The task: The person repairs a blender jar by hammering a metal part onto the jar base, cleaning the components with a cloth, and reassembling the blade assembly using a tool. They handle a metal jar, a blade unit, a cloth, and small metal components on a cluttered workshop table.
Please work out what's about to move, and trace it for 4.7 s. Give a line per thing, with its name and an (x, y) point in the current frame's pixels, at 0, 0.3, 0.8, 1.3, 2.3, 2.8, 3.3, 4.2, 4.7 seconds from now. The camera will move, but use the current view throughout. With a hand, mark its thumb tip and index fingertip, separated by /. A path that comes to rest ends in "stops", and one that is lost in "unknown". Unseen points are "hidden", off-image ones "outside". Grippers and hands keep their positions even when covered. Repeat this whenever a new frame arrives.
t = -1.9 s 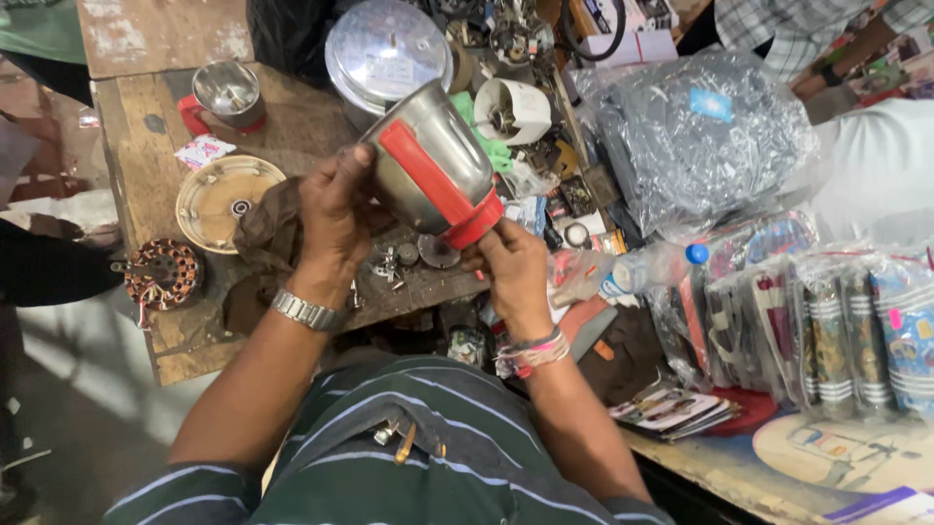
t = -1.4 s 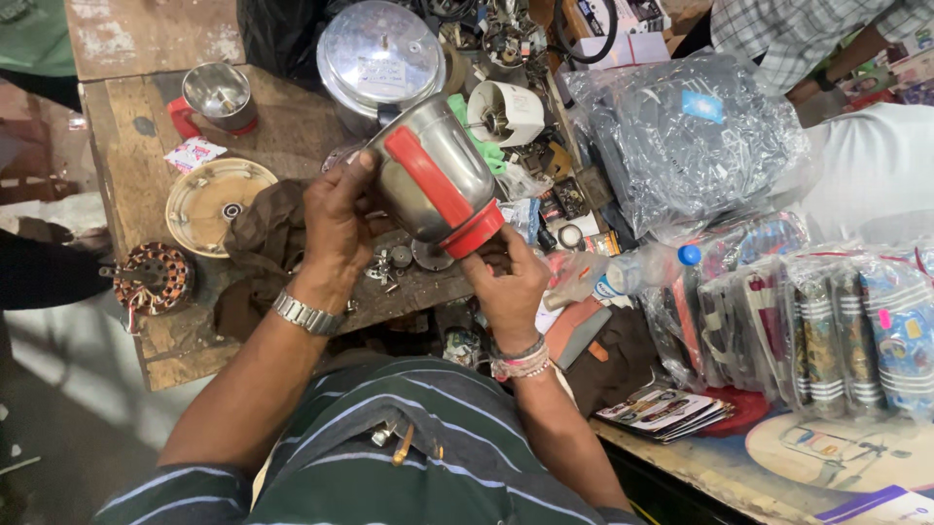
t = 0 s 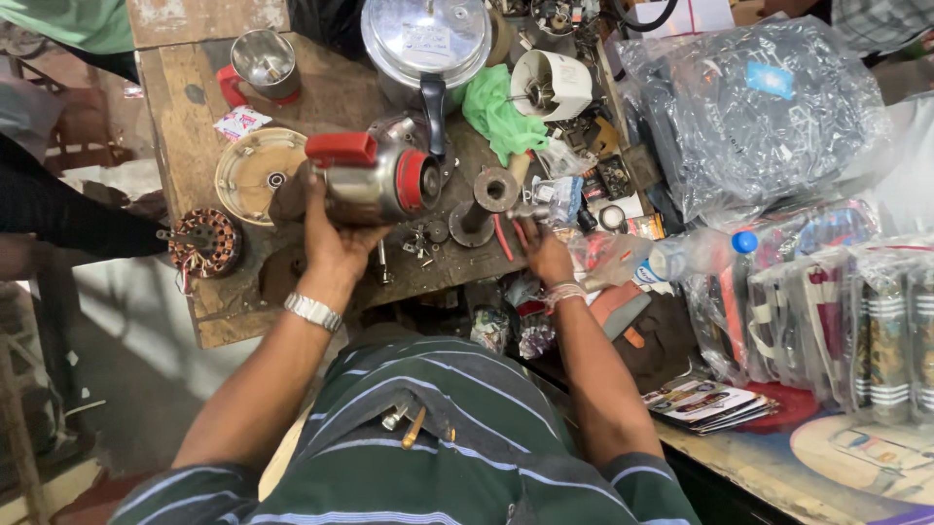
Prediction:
large steel blender jar with red handle and base: (371, 181) (372, 183) (385, 184) (388, 173) (537, 168) (531, 149) (533, 152) (527, 148) (527, 156)
hammer with wooden handle: (531, 222) (559, 259) (487, 219) (483, 237) (556, 312) (684, 191) (650, 127) (761, 89) (674, 175)
small round coupler with shaft: (430, 181) (434, 181) (450, 188) hidden hidden hidden hidden hidden hidden
left hand: (309, 180)/(345, 183) (318, 196)/(352, 197) (329, 190)/(360, 200) (334, 183)/(364, 177) (507, 238)/(492, 179) (493, 227)/(494, 144) (496, 213)/(498, 120) (489, 211)/(495, 118) (481, 212)/(476, 155)
right hand: (527, 235)/(537, 224) (543, 270)/(551, 252) (481, 251)/(490, 248) (473, 261)/(483, 261) (538, 334)/(547, 328) (667, 253)/(709, 209) (656, 224)/(705, 148) (720, 189)/(801, 117) (655, 234)/(679, 192)

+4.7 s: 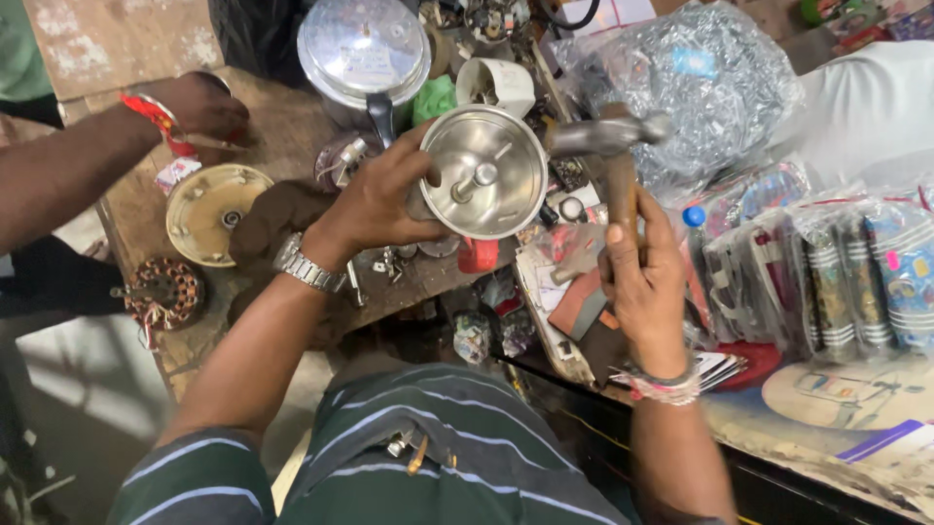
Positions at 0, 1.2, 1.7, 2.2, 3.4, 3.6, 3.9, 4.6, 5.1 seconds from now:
large steel blender jar with red handle and base: (483, 174) (485, 174) (415, 115) (394, 135) (277, 129) (291, 147) (291, 167) (342, 175) (414, 195)
hammer with wooden handle: (620, 172) (569, 167) (512, 241) hidden (508, 266) stops
small round coupler with shaft: hidden hidden hidden (454, 158) (538, 180) (531, 171) (510, 181) (483, 145) hidden
left hand: (448, 232)/(434, 179) (445, 233)/(426, 189) (358, 109)/(370, 113) (320, 140)/(368, 142) (197, 152)/(251, 128) (210, 169)/(263, 145) (209, 188)/(269, 166) (260, 186)/(328, 171) (320, 179)/(394, 182)
right hand: (612, 230)/(627, 188) (587, 232)/(604, 169) (516, 264)/(511, 232) (486, 210)/(500, 183) (536, 202)/(544, 163) (529, 193)/(535, 154) (509, 200)/(511, 168) (478, 165)/(487, 128) (428, 265)/(504, 140)

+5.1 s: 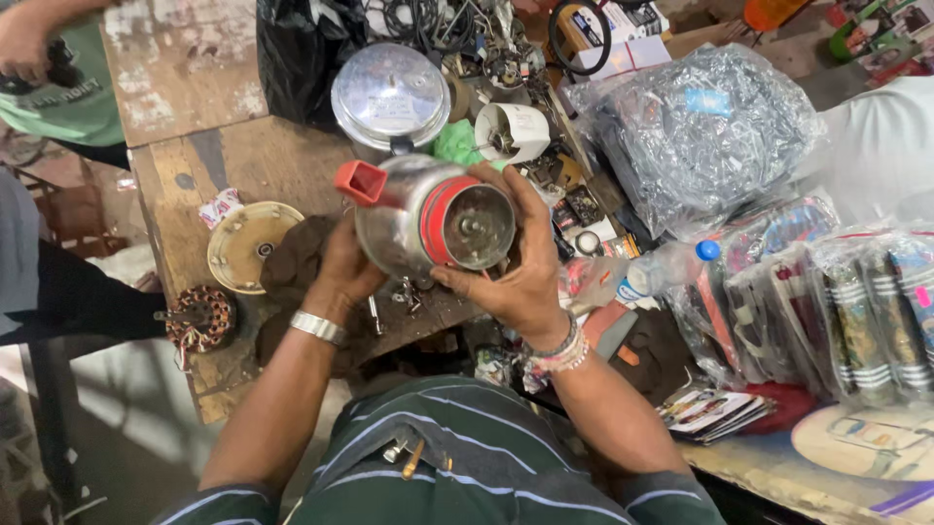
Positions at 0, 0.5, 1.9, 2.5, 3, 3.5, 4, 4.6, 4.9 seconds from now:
large steel blender jar with red handle and base: (430, 219) (478, 200) (484, 209) stops
thick steel punch rod: hidden hidden (409, 266) (427, 341) (428, 351) (422, 350) (428, 357) (431, 354) (427, 360)
left hand: (347, 203)/(413, 207) (403, 252)/(423, 228) (411, 286)/(412, 241) (434, 356)/(413, 355) (434, 365)/(413, 365) (430, 366)/(405, 367) (435, 371)/(415, 367) stops
right hand: (438, 278)/(508, 165) (492, 248)/(589, 152) (505, 354)/(521, 323) (602, 315)/(600, 311) (552, 300)/(553, 296) (553, 312)/(554, 307) (593, 344)/(599, 337) (734, 291)/(745, 278) (724, 307)/(737, 296)

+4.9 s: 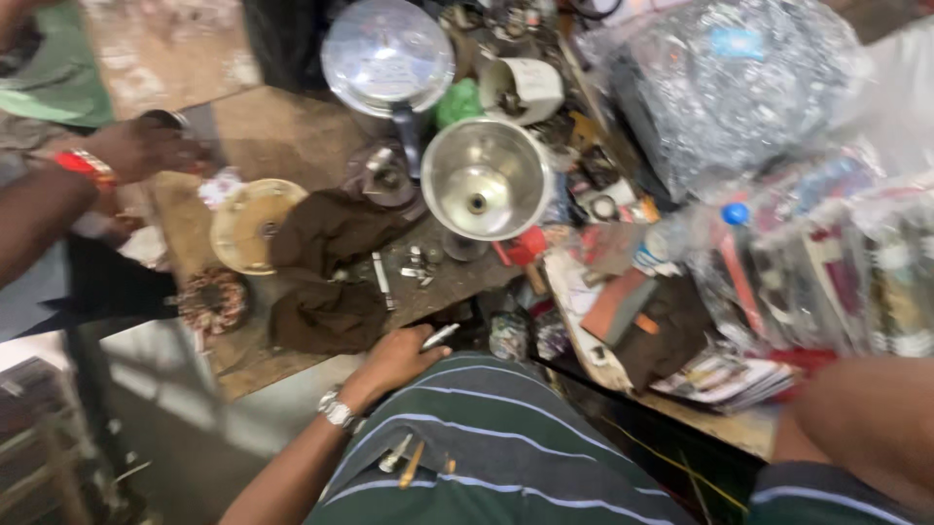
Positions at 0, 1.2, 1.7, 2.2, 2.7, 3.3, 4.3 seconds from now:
right hand: (760, 274)/(776, 260) (629, 311)/(645, 306) (613, 259)/(636, 251) (629, 190)/(634, 186) (633, 202)/(651, 187) (577, 210)/(588, 201) (611, 185)/(612, 190)

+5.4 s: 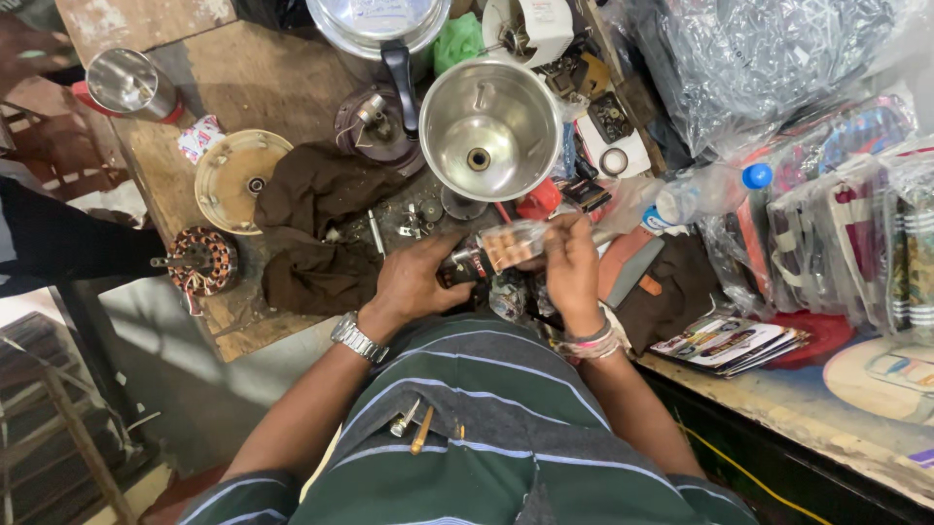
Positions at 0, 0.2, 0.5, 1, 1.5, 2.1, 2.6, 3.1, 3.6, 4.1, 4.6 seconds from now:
thick steel punch rod: hidden hidden hidden hidden hidden hidden hidden hidden (441, 278) (408, 287) (406, 305)
clear plastic packet of copper bushings: (496, 251) (498, 249) (501, 256) (503, 274) (511, 283) (510, 283) (518, 285) (531, 284) (575, 189) hidden hidden
left hand: (468, 289)/(466, 229) (468, 285)/(465, 229) (472, 287)/(473, 233) (477, 298)/(480, 246) (483, 307)/(488, 257) (480, 312)/(483, 257) (489, 314)/(496, 261) (511, 304)/(526, 254) (453, 294)/(443, 283) (425, 295)/(420, 300) (422, 313)/(413, 320)
right hand: (542, 228)/(543, 224) (550, 230)/(546, 220) (520, 263)/(529, 263) (515, 286)/(513, 272) (521, 290)/(520, 269) (522, 297)/(524, 277) (551, 293)/(548, 279) (539, 285)/(538, 280) (569, 184)/(582, 174) (611, 152)/(612, 149) (594, 158)/(584, 148)

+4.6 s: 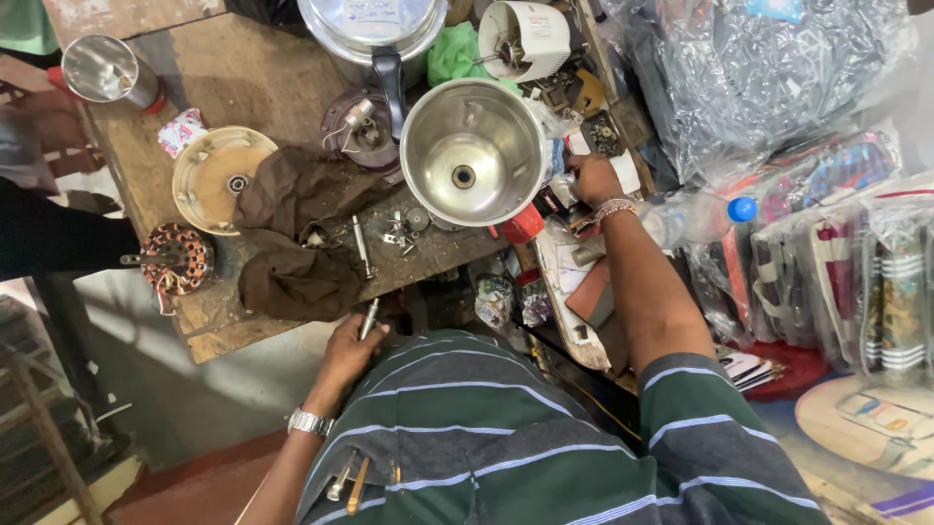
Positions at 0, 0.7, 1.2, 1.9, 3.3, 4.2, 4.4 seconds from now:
hammer with wooden handle: (525, 255) (525, 255) (525, 255) (525, 255) (505, 239) (592, 136) (583, 136)
thick steel punch rod: (369, 318) (359, 301) (332, 272) (229, 135) (439, 138) (448, 139) (447, 142)
left hand: (385, 327)/(377, 334) (365, 292)/(366, 285) (328, 289)/(319, 264) (258, 153)/(219, 115) (451, 163)/(442, 129) (456, 177)/(451, 151) (455, 180)/(452, 154)
right hand: (574, 176)/(564, 164) (549, 144)/(541, 127) (448, 161)/(451, 159) (443, 197)/(439, 163) (501, 257)/(502, 219) (583, 190)/(592, 169) (603, 202)/(622, 152)

